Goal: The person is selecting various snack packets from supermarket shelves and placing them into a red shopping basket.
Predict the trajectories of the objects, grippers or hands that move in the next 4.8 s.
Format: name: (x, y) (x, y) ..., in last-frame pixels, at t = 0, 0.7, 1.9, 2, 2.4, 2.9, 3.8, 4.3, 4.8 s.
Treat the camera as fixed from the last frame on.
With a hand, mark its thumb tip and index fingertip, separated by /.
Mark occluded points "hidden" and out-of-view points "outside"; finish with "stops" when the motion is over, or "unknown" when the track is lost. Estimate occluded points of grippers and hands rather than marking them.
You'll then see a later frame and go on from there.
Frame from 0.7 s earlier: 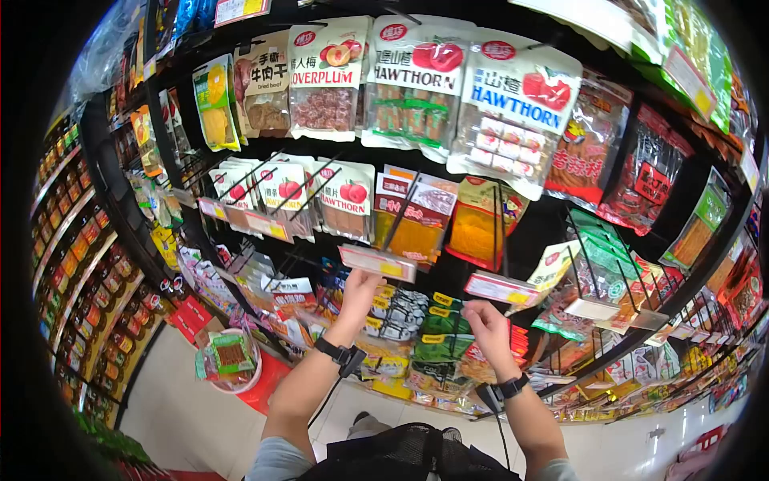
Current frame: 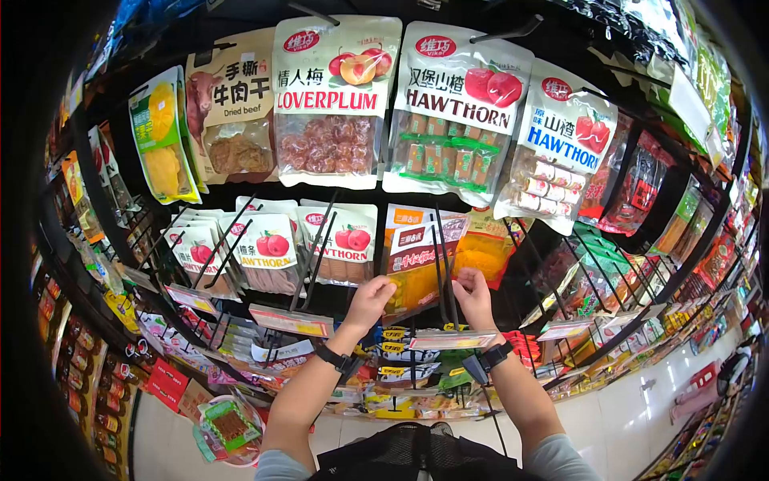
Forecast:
maroon and yellow snack packet: (423, 265) (416, 312) outside outside (271, 471) (190, 431) (174, 433) (171, 437) (168, 440)
green-bordered brown snack packet: (228, 424) (228, 424) (228, 424) (228, 424) (228, 424) (228, 424) (210, 414) hidden hidden
teal and clear snack packet: (207, 441) (207, 441) (207, 441) (207, 441) (207, 441) (207, 441) (207, 441) (189, 434) (189, 439)
left hand: (393, 287)/(395, 291) (384, 331)/(395, 328) outside outside outside/(285, 475) (219, 453)/(216, 442) (199, 447)/(202, 448) (210, 446)/(206, 442) (213, 439)/(218, 439)
right hand: (452, 282)/(462, 271) (462, 350)/(467, 341) outside/(405, 480) outside (321, 472)/(315, 467) (239, 428)/(236, 421) (204, 427)/(201, 419) (184, 425)/(183, 422) (191, 429)/(195, 429)

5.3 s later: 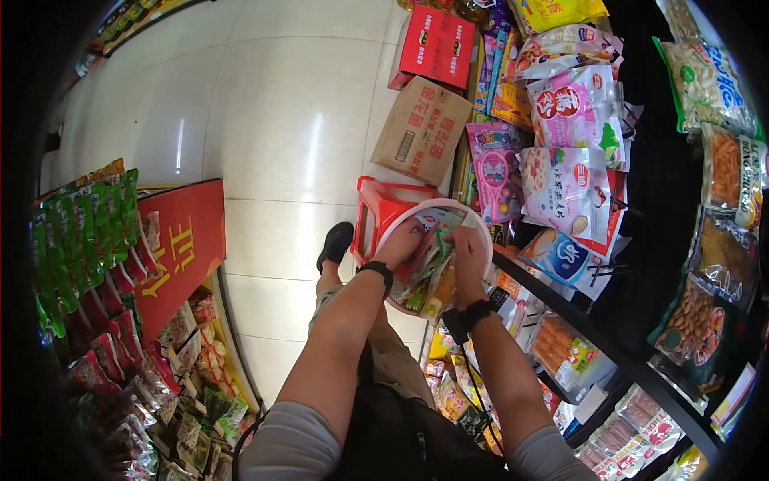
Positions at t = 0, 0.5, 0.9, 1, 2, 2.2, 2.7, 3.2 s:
maroon and yellow snack packet: (442, 284) (456, 279) (469, 276) (470, 275) (473, 255) stops
teal and clear snack packet: (434, 259) (443, 257) (460, 253) (462, 252) (464, 230) stops
white and clear snack pouch: (418, 238) (419, 244) (424, 249) (426, 250) (411, 228) (411, 228) (414, 203) (414, 200)
left hand: (419, 237)/(423, 234) (414, 242)/(424, 235) (414, 242)/(424, 237) (416, 244)/(427, 235) (424, 225)/(430, 211) (410, 220)/(412, 213) (391, 209)/(392, 208) (385, 213)/(387, 209)
right hand: (458, 234)/(452, 238) (465, 235)/(459, 239) (475, 226)/(465, 231) (472, 226)/(464, 225) (447, 194)/(446, 198) (453, 196)/(452, 198) (448, 189)/(440, 186) (458, 187)/(455, 183)

